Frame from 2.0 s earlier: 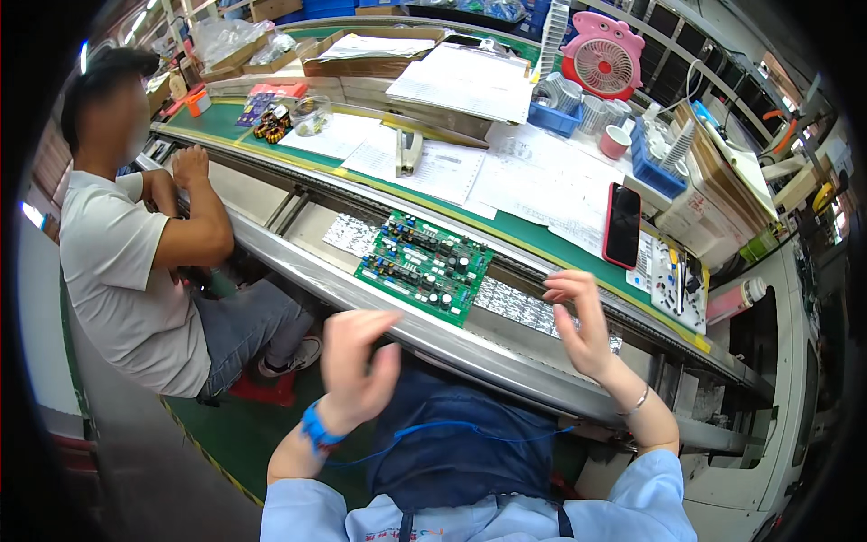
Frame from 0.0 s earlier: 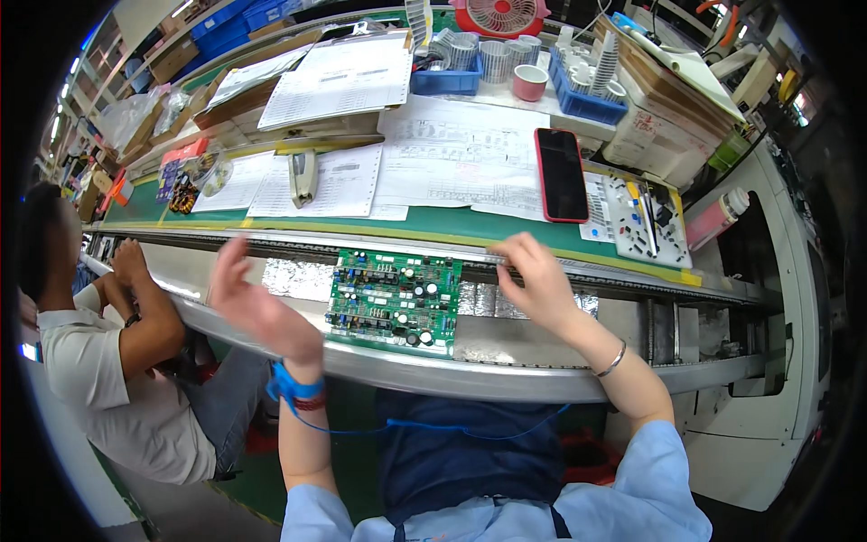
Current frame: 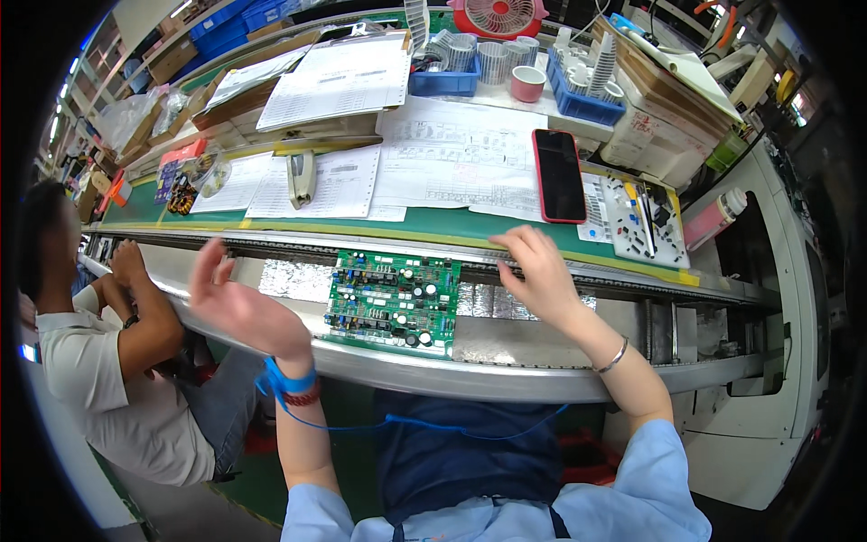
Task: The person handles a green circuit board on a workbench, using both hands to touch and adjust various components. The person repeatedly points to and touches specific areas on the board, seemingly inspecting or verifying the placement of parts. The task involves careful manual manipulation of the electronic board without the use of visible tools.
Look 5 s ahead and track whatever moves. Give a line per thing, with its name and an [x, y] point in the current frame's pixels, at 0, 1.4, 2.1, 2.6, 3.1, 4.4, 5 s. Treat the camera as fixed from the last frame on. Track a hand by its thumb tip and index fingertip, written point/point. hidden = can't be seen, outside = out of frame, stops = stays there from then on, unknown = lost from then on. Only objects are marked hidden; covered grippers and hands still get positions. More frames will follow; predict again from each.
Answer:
green circuit board: [393, 302] [393, 302] [393, 302] [393, 302] [465, 312] stops
left hand: [232, 276]/[208, 248] [266, 239]/[252, 221] [268, 237]/[258, 219] [267, 237]/[256, 218] [263, 236]/[255, 219] [454, 385]/[466, 368] [419, 382]/[430, 378]
right hand: [503, 263]/[498, 245] [483, 350]/[479, 339] [491, 354]/[471, 347] [543, 307]/[529, 302] [566, 300]/[553, 304] [548, 314]/[531, 316] [547, 313]/[533, 315]

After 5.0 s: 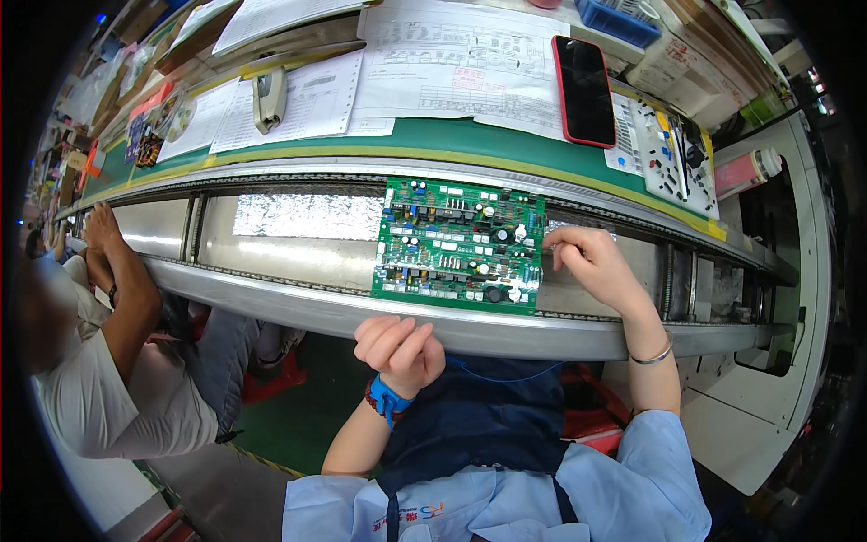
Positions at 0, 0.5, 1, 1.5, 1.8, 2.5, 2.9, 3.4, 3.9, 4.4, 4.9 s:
left hand: [414, 331]/[427, 330] [416, 325]/[434, 333] [418, 326]/[433, 333] [417, 325]/[433, 332] [424, 325]/[440, 335] [398, 320]/[395, 299] [389, 309]/[381, 288] [387, 301]/[326, 267] [375, 318]/[382, 320] [385, 323]/[404, 321] [410, 333]/[421, 336]

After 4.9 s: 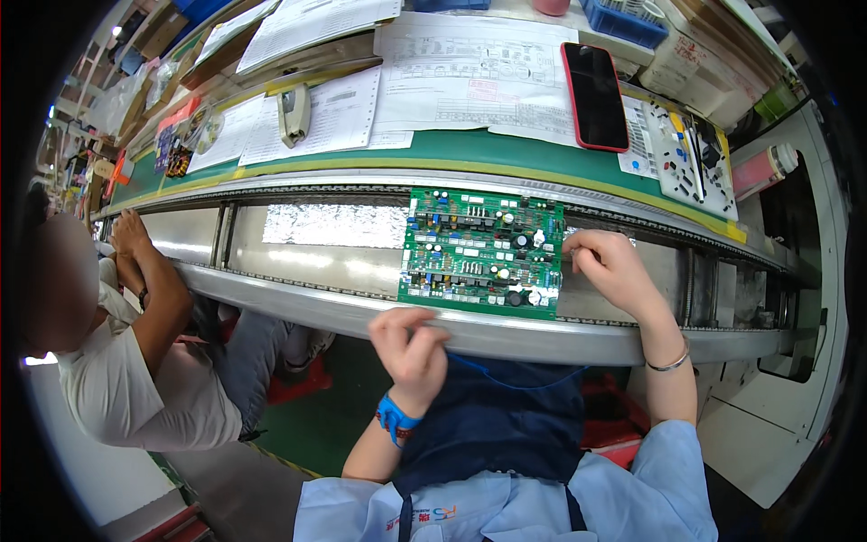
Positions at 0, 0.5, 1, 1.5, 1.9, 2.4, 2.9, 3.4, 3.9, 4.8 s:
left hand: [430, 338]/[440, 340] [463, 324]/[481, 309] [464, 325]/[482, 307] [470, 320]/[488, 294] [468, 322]/[498, 286] [474, 321]/[501, 280] [467, 332]/[488, 318] stops
right hand: [580, 250]/[568, 250] [576, 253]/[565, 253] [577, 255]/[568, 257] [578, 254]/[567, 255] [580, 254]/[567, 253] [580, 252]/[566, 252] [575, 255]/[566, 255] [549, 273]/[557, 262] stops

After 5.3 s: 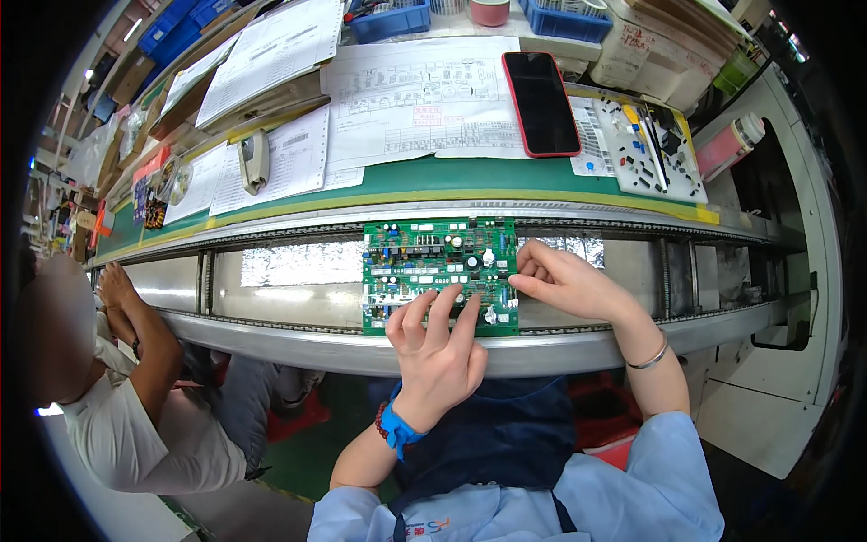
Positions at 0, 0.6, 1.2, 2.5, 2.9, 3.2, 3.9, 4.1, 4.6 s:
left hand: [471, 342]/[473, 303] [548, 442]/[551, 433] [556, 427]/[555, 420] [554, 419]/[564, 407] [554, 420]/[564, 409] [555, 419]/[563, 410] [554, 425]/[552, 418] stops
right hand: [512, 284]/[524, 274] [518, 273]/[529, 272] [509, 322]/[492, 309] [480, 383]/[447, 338] [481, 379]/[451, 335] [483, 380]/[456, 336] [536, 314]/[520, 277] [488, 340]/[475, 302] [538, 313]/[521, 273]

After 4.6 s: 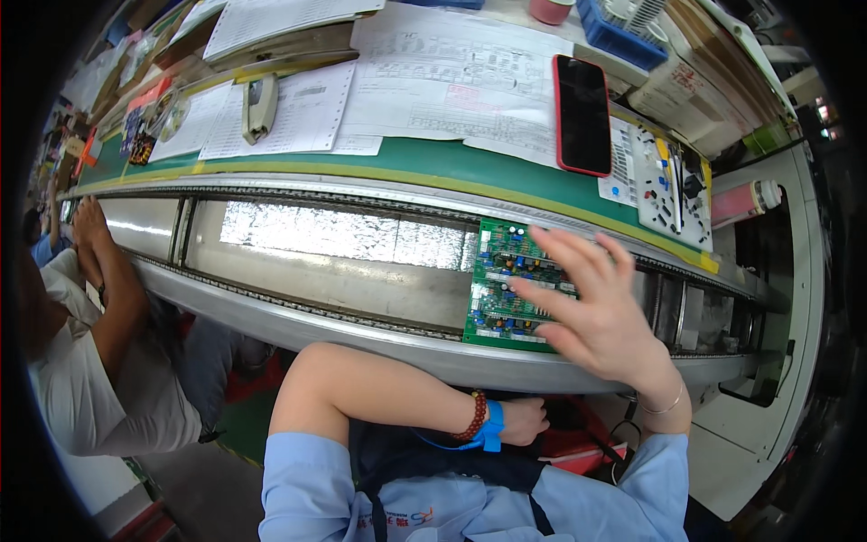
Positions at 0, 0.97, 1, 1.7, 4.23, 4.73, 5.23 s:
green circuit board: [542, 286] [523, 286] [516, 285] [424, 267] [499, 271] stops
right hand: [539, 333]/[530, 289] [613, 300]/[607, 297] [608, 300]/[602, 296] [534, 303]/[518, 281] [558, 302]/[536, 280] [571, 295]/[548, 281] [594, 329]/[680, 192]

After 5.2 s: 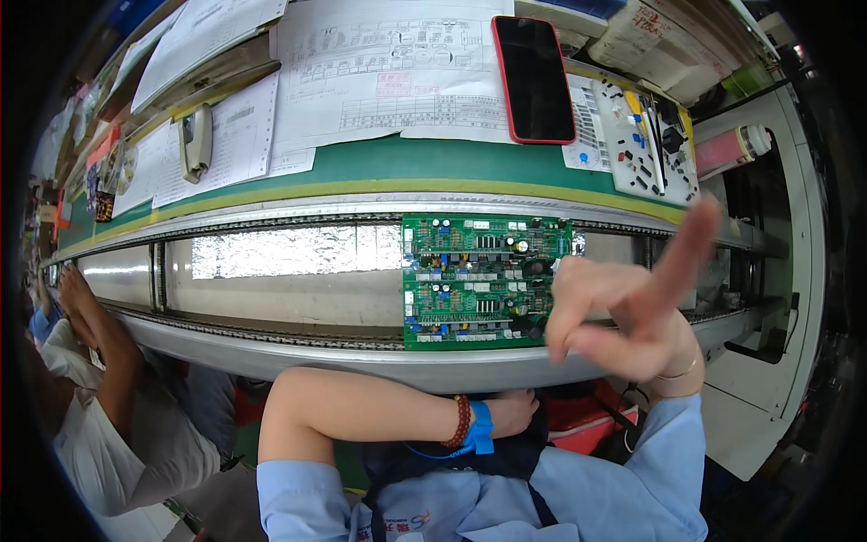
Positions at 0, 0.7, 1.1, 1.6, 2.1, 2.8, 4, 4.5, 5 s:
green circuit board: [488, 282] [488, 282] [488, 282] [486, 284] [378, 281] [391, 277] [434, 281] [453, 285] [453, 285]
right hand: [568, 337]/[664, 172] [558, 285]/[537, 261] [639, 277]/[628, 268] [585, 291]/[571, 286] [497, 305]/[485, 291] [482, 259]/[456, 242] [512, 256]/[505, 247] [560, 220]/[542, 203] [564, 247]/[569, 250]

